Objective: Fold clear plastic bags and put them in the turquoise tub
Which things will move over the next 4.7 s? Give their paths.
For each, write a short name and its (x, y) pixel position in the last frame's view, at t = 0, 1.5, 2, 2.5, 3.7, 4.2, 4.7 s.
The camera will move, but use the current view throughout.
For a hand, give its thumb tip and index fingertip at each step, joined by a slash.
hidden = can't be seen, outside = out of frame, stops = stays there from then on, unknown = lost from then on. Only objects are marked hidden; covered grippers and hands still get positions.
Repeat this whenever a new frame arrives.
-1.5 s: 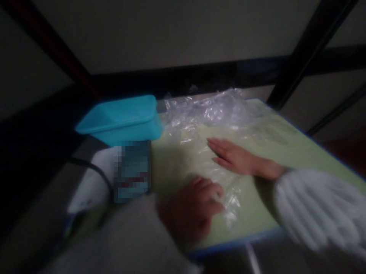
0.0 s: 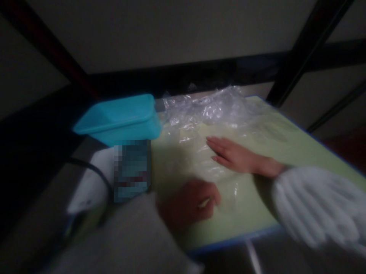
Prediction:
left hand: (211, 200)/(214, 208) (215, 200)/(211, 170) (229, 263)/(245, 229) (214, 262)/(247, 237) (213, 267)/(247, 237) (213, 268)/(247, 237) (216, 266)/(248, 237)
right hand: (213, 159)/(205, 143) (213, 166)/(205, 145) (214, 163)/(205, 143) (216, 159)/(207, 141) (212, 169)/(199, 150) (220, 146)/(212, 132) (219, 151)/(207, 134)

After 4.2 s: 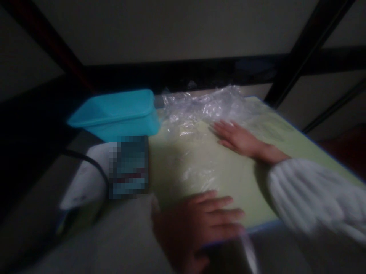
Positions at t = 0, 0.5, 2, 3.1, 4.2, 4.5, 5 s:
left hand: (211, 264)/(245, 232) (215, 261)/(246, 232) (210, 263)/(245, 231) (209, 262)/(245, 234) (222, 239)/(241, 217) (208, 189)/(198, 159) (208, 191)/(195, 161)
right hand: (219, 144)/(211, 130) (218, 148)/(206, 131) (227, 133)/(220, 121) (220, 142)/(214, 128) (219, 145)/(210, 135) (208, 168)/(197, 147) (214, 156)/(212, 136)

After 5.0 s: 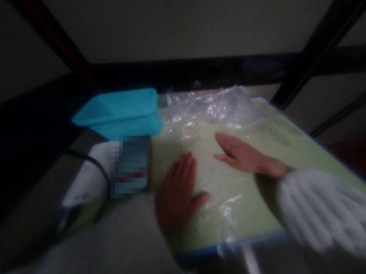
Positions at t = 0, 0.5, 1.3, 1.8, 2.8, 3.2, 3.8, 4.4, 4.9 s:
left hand: (209, 195)/(197, 163) (209, 197)/(197, 163) (209, 197)/(197, 163) (210, 196)/(198, 164) (207, 191)/(200, 157) (207, 182)/(203, 158) (208, 188)/(204, 161) (204, 190)/(201, 158) (202, 193)/(195, 155)
right hand: (217, 159)/(215, 138) (211, 170)/(203, 149) (226, 159)/(223, 140) (225, 164)/(216, 140) unknown

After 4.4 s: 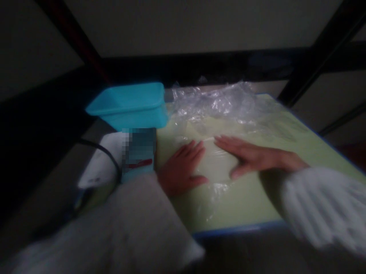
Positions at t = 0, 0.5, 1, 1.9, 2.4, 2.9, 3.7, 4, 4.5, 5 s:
left hand: (207, 181)/(205, 151) (205, 184)/(199, 148) (217, 189)/(221, 176) (223, 219)/(235, 186) (221, 213)/(227, 192) (223, 224)/(228, 197) (215, 209)/(217, 168) (216, 216)/(218, 167) (216, 198)/(219, 171) (209, 201)/(228, 196)
right hand: (233, 180)/(214, 144) (249, 180)/(223, 141) (221, 168)/(208, 144) (228, 161)/(215, 140) (230, 177)/(211, 143) (257, 172)/(234, 133) (229, 186)/(207, 145) (234, 191)/(210, 152) (227, 194)/(228, 196) (233, 194)/(235, 198)

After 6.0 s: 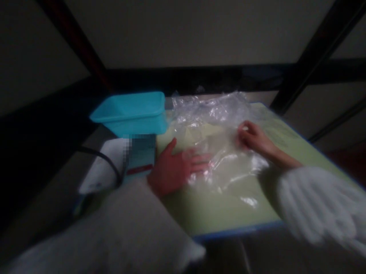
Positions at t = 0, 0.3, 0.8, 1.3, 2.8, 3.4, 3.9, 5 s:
clear plastic bag: (224, 164) (220, 165) (221, 167) (218, 172) (221, 177) (221, 180) (219, 180) (217, 177)
left hand: (177, 138)/(205, 149) (188, 151)/(190, 142) (221, 206)/(226, 184) (236, 235)/(238, 189) (222, 218)/(231, 189) (201, 163)/(202, 148) (222, 198)/(229, 175) (190, 164)/(193, 151)
right hand: (234, 129)/(240, 131) (235, 132)/(242, 129) (238, 135)/(241, 125) (222, 164)/(213, 162) (215, 147)/(216, 132) (220, 143)/(216, 145) (216, 162)/(206, 146) (215, 168)/(196, 157)

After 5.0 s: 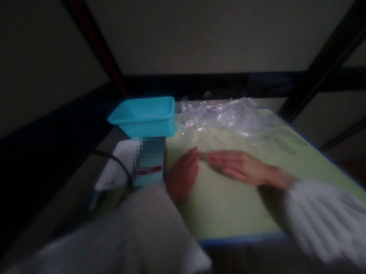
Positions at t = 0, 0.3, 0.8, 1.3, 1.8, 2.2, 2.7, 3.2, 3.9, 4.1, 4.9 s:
left hand: (197, 167)/(201, 155) (198, 171)/(201, 157) (197, 168)/(202, 156) (195, 164)/(197, 147) (206, 157)/(212, 148) (208, 160)/(211, 148) (207, 161)/(212, 146) (240, 207)/(248, 185) (241, 208)/(245, 193) (241, 208)/(245, 193) (244, 231)/(256, 204)
right hand: (223, 173)/(205, 162) (215, 214)/(193, 181) (231, 248)/(196, 209) (236, 235)/(203, 207) (217, 214)/(196, 191) (223, 238)/(195, 196) (226, 245)/(200, 218) (220, 146)/(225, 147) (222, 133)/(224, 120) (227, 133)/(221, 130) (223, 143)/(214, 141)

